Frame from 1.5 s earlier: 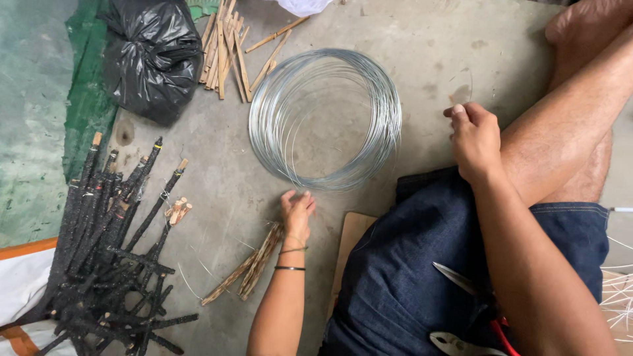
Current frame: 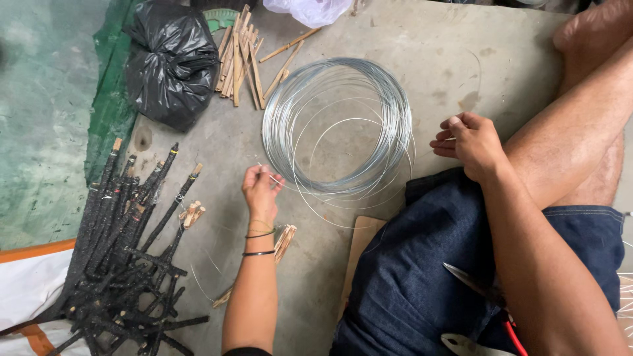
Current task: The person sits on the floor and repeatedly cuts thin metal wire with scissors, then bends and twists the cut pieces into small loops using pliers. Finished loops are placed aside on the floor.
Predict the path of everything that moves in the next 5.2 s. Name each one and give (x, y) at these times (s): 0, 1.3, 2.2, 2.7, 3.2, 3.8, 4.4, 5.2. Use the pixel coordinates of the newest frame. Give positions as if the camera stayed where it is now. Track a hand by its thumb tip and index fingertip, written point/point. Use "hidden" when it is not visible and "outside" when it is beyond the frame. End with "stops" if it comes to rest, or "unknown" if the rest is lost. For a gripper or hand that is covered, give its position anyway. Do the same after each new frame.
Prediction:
thin metal wire strands: (297, 196) (296, 204) (302, 168) (281, 171) (204, 140) (256, 106) (241, 161) (258, 154)
left hand: (266, 168)/(266, 169) (240, 184)/(235, 170) (311, 185)/(310, 188) (272, 178)/(274, 180) (197, 159)/(204, 138) (241, 175)/(242, 139) (236, 204)/(235, 186) (228, 218)/(227, 205)
right hand: (452, 118)/(442, 127) (456, 115)/(445, 123) (452, 119)/(440, 129) (448, 117)/(438, 131) (451, 114)/(445, 124) (444, 118)/(439, 125) (380, 159)/(386, 138) (360, 161)/(360, 160)

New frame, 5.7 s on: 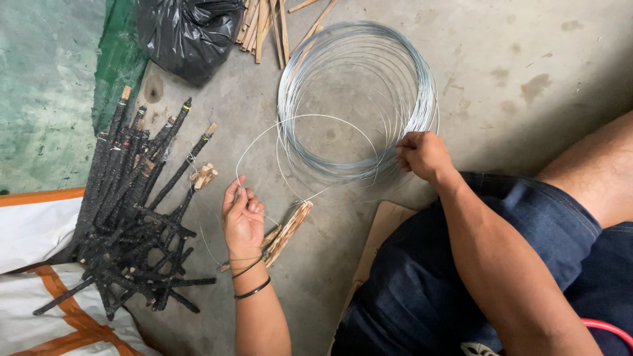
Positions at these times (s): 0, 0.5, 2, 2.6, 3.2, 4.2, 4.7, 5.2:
thin metal wire strands: (277, 124) (276, 121) (400, 135) (428, 117) (329, 0) outside (494, 195) (402, 153)
left hand: (241, 190)/(241, 177) (236, 189)/(238, 180) (443, 85)/(441, 73) (383, 207)/(351, 187) (215, 94)/(226, 94) outside/(0, 51) outside (386, 160)/(387, 114)
right hand: (400, 150)/(398, 151) (414, 127)/(413, 129) (470, 93)/(522, 74) (495, 88)/(474, 106) (458, 105)/(452, 115) (587, 78)/(564, 83) (503, 114)/(540, 74) (411, 177)/(400, 132)

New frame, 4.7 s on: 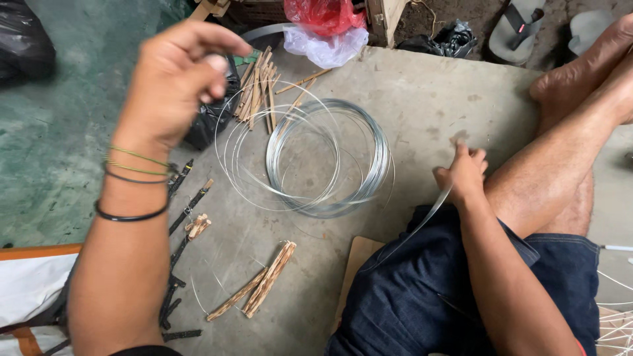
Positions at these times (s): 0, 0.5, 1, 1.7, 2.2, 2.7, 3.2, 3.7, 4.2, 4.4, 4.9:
thin metal wire strands: (430, 213) (356, 172) (337, 188) (340, 178) (355, 247) (565, 91) (498, 172) (444, 237) (420, 300) (414, 311) (347, 207)
left hand: (227, 64)/(239, 42) (347, 180)/(345, 150) (296, 186)/(300, 193) (325, 198)/(317, 197) (268, 180)/(271, 187) (147, 167)/(150, 165) (303, 208)/(314, 198) (379, 312)/(380, 309) (371, 301)/(361, 275) (389, 310)/(398, 294) (353, 261)/(368, 253)
right hand: (438, 166)/(456, 139) (361, 184)/(351, 154) (575, 79)/(562, 90) (372, 184)/(355, 170) outside outside/(627, 118) (505, 216)/(514, 185) (409, 346)/(407, 320) (450, 319)/(448, 307) (431, 321)/(429, 310) outside

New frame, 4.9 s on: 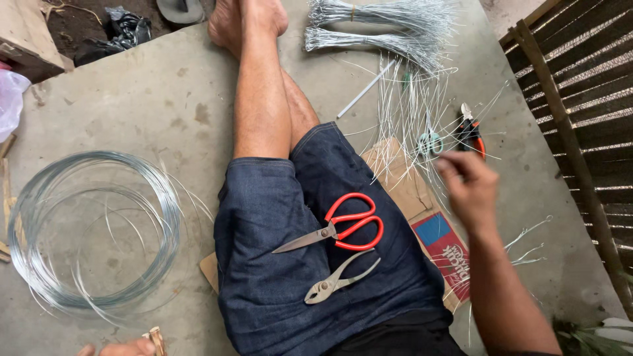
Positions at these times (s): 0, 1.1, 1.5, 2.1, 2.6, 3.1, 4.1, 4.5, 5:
thin metal wire strands: (99, 311) outside outside outside (192, 283) (203, 336) (232, 314) (152, 327) (170, 330)
wire piece with looped end: hidden hidden (288, 307) hidden hidden (256, 288) (242, 306) (153, 317) (172, 327)
left hand: (163, 345)/(170, 322) (260, 294)/(261, 260) (268, 302)/(277, 285) (292, 291)/(297, 287) (135, 335)/(146, 330) (216, 322)/(215, 310) (241, 319)/(230, 311) (179, 331)/(140, 351) (174, 332)/(153, 345)
right hand: (442, 163)/(442, 156) (464, 224)/(480, 214) (294, 308)/(297, 288) (260, 287)/(258, 289) (290, 282)/(268, 276) (281, 282)/(267, 278) (257, 302)/(243, 301) (202, 344)/(171, 314) (184, 334)/(174, 330)

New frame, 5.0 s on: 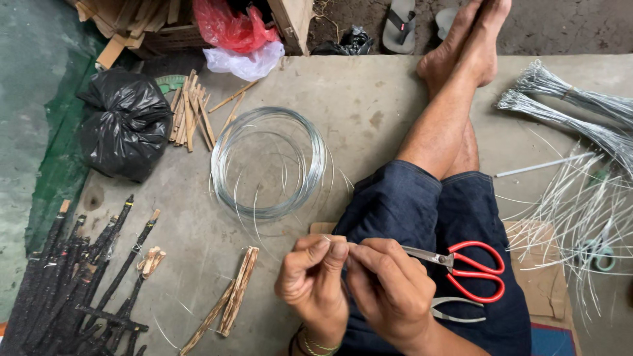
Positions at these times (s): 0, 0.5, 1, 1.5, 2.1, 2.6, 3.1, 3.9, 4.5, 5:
thin metal wire strands: (344, 245) (356, 262) (375, 290) (390, 299) (374, 280) (381, 272) (373, 277) (381, 295) (380, 280) (377, 288)
wire piece with looped end: (346, 244) (353, 258) (375, 289) (368, 301) (361, 275) (371, 273) (358, 271) (359, 293) (367, 282) (352, 276)
left hand: (340, 249)/(328, 247) (346, 276)/(343, 255) (371, 287)/(357, 279) (387, 303)/(386, 296) (376, 284)/(368, 280) (379, 285)/(372, 277) (372, 280)/(368, 273) (379, 303)/(366, 292) (377, 287)/(369, 277) (367, 282)/(360, 278)
right hand: (351, 254)/(355, 245) (370, 266)/(371, 260) (381, 290)/(388, 283) (400, 300)/(403, 301) (383, 286)/(389, 281) (391, 276)/(400, 281) (372, 284)/(386, 280) (383, 297)/(393, 296) (387, 284)/(396, 288) (372, 288)/(381, 289)

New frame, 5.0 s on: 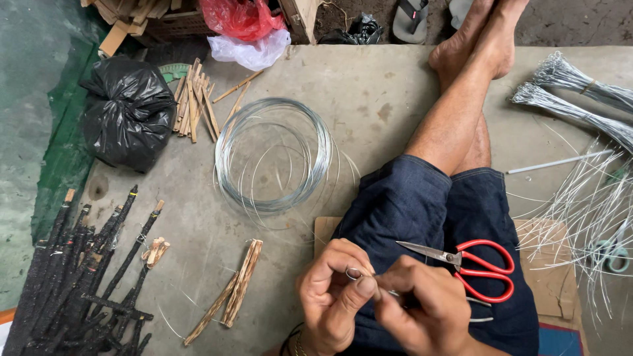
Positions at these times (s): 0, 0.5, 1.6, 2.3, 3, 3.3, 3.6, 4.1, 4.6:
thin metal wire strands: (381, 287) (404, 237) (417, 217) (452, 238) (439, 229) (449, 260) (462, 262) (464, 257) (444, 257)
wire piece with looped end: (355, 274) (361, 257) (384, 252) (406, 278) (399, 287) (401, 297) (403, 301) (406, 298) (407, 295)
silver metal pliers: (477, 311) (477, 311) (434, 289) (417, 280) (411, 288) (411, 293) stops
left hand: (370, 280)/(363, 276) (353, 259)/(353, 258) (379, 258)/(370, 266) (402, 279)/(393, 279) (391, 285)/(394, 297) (392, 294)/(390, 302) (397, 301)/(392, 308) (399, 298)/(394, 305) (404, 298)/(393, 302)
right hand: (375, 286)/(385, 287) (381, 261)/(371, 246) (432, 304)/(434, 283) (420, 286)/(418, 268) (410, 290)/(408, 276) (404, 295)/(402, 276) (404, 292)/(406, 271) (405, 288)/(408, 273) (408, 289)/(411, 284)

